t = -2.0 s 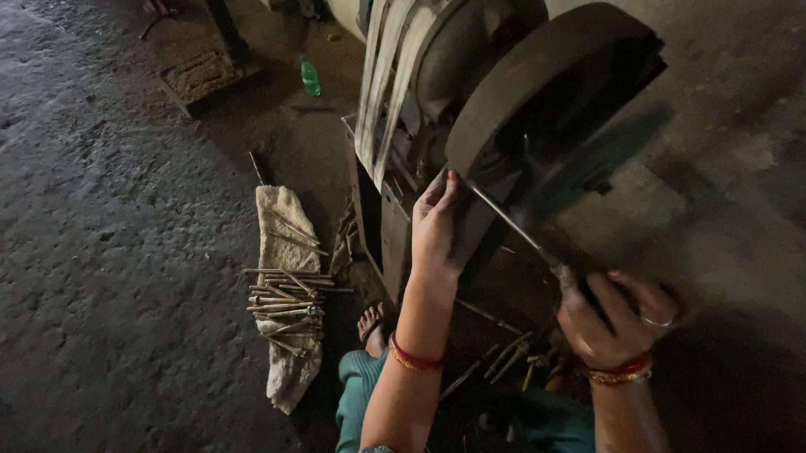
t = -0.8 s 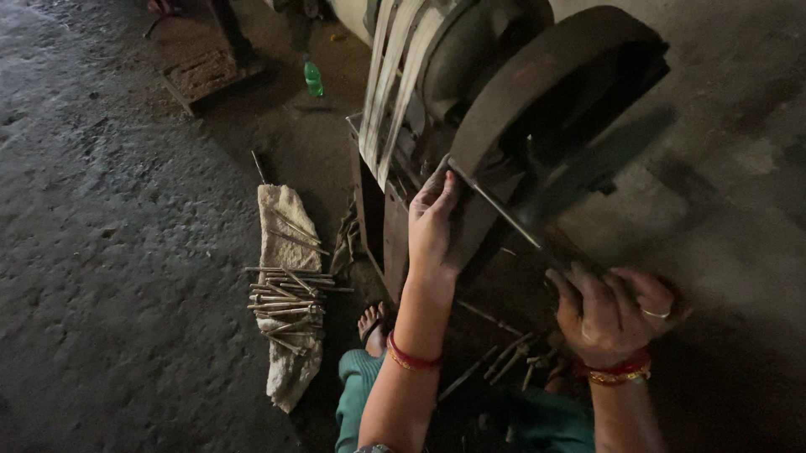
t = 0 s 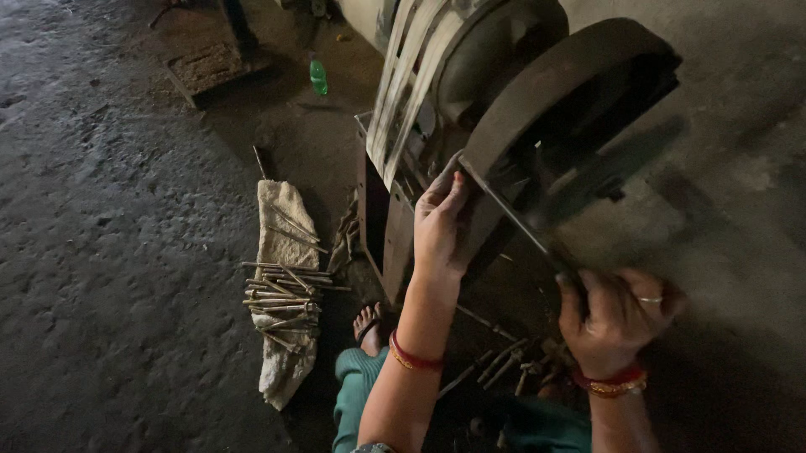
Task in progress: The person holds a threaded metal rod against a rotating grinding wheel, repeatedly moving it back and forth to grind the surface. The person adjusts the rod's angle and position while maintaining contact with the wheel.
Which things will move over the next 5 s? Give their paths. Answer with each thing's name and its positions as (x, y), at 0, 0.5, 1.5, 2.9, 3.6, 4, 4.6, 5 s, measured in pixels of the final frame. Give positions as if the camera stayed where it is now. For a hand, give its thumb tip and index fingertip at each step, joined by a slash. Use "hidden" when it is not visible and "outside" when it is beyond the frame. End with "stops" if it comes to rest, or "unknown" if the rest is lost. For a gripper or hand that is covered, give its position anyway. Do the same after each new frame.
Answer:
long threaded metal rod: (533, 235) (536, 237) (531, 233) (536, 241) (527, 230) (522, 226) (518, 220) (518, 219)
left hand: (458, 174)/(468, 155) (459, 174)/(464, 158) (453, 178)/(456, 159) (466, 193)/(464, 164) (458, 177)/(464, 155) (447, 173)/(454, 156) (450, 172)/(448, 146) (452, 173)/(452, 150)
right hand: (563, 273)/(582, 274) (556, 279)/(592, 261) (553, 271)/(567, 275) (565, 288)/(586, 287) (560, 271)/(575, 266) (550, 260)/(568, 261) (545, 261)/(558, 267) (558, 255)/(568, 291)

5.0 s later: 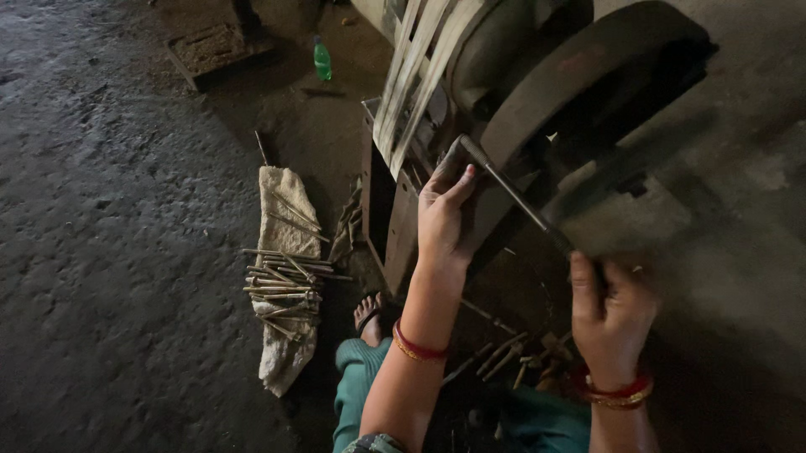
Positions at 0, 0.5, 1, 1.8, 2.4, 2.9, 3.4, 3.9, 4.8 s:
long threaded metal rod: (535, 218) (536, 219) (539, 222) (597, 286) outside (540, 309) (533, 218) (527, 226) (530, 229)
left hand: (469, 168)/(469, 145) (466, 165)/(474, 146) (469, 164)/(480, 148) (483, 231)/(490, 224) (493, 416)/(495, 424) (437, 237)/(449, 238) (452, 162)/(458, 148) (463, 166)/(466, 145) (471, 164)/(468, 143)
right hand: (576, 257)/(584, 293) (573, 270)/(586, 295) (576, 273)/(593, 288) (687, 323)/(673, 343) outside (608, 362)/(593, 351) (582, 269)/(602, 257) (570, 271)/(593, 256) (573, 275)/(590, 269)

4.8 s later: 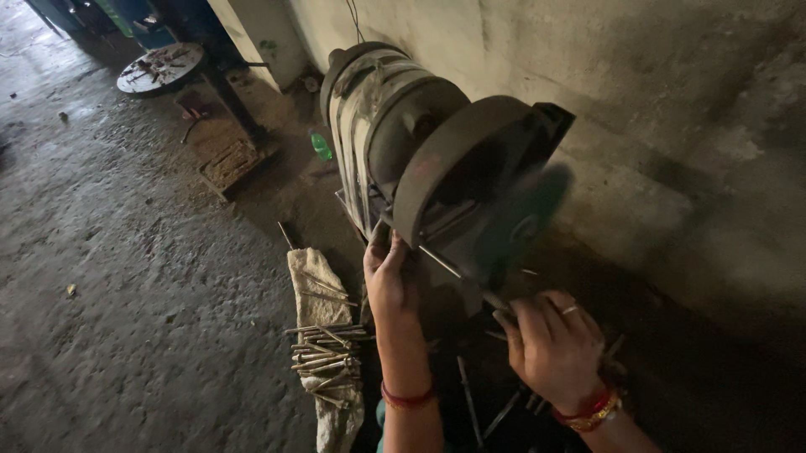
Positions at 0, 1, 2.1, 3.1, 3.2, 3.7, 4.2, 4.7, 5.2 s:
right hand: (499, 312)/(518, 301) (517, 314)/(526, 292) (506, 310)/(528, 302) (512, 306)/(527, 310) (512, 306)/(528, 307) (511, 314)/(524, 291) (509, 320)/(522, 295) (511, 316)/(529, 299) (512, 310)/(529, 300)

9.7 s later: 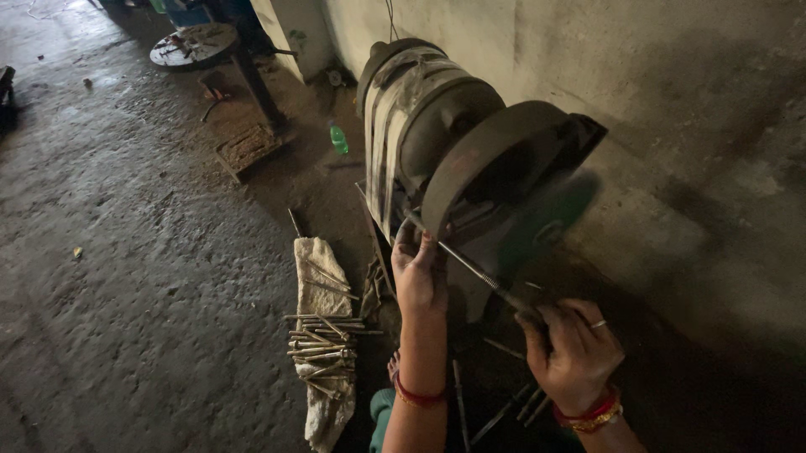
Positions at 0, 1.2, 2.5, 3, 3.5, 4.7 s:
right hand: (524, 312)/(543, 304) (520, 305)/(533, 286) (515, 302)/(534, 292) (517, 305)/(530, 290) (517, 303)/(534, 294) (515, 304)/(536, 298)

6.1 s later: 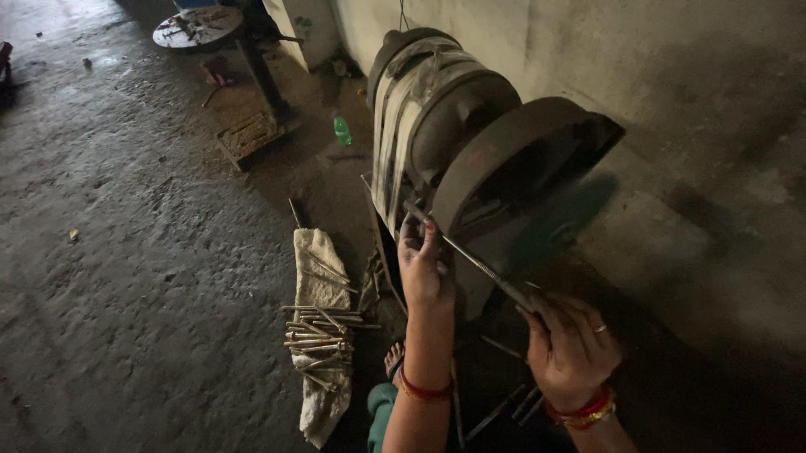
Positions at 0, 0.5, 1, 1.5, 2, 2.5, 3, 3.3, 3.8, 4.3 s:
left hand: (428, 221)/(421, 202) (431, 227)/(421, 208) (435, 223)/(425, 204) (433, 221)/(427, 204) (435, 226)/(428, 211) (436, 221)/(427, 202) (429, 221)/(422, 195) (437, 225)/(426, 207) (436, 226)/(431, 219) (437, 221)/(429, 201)

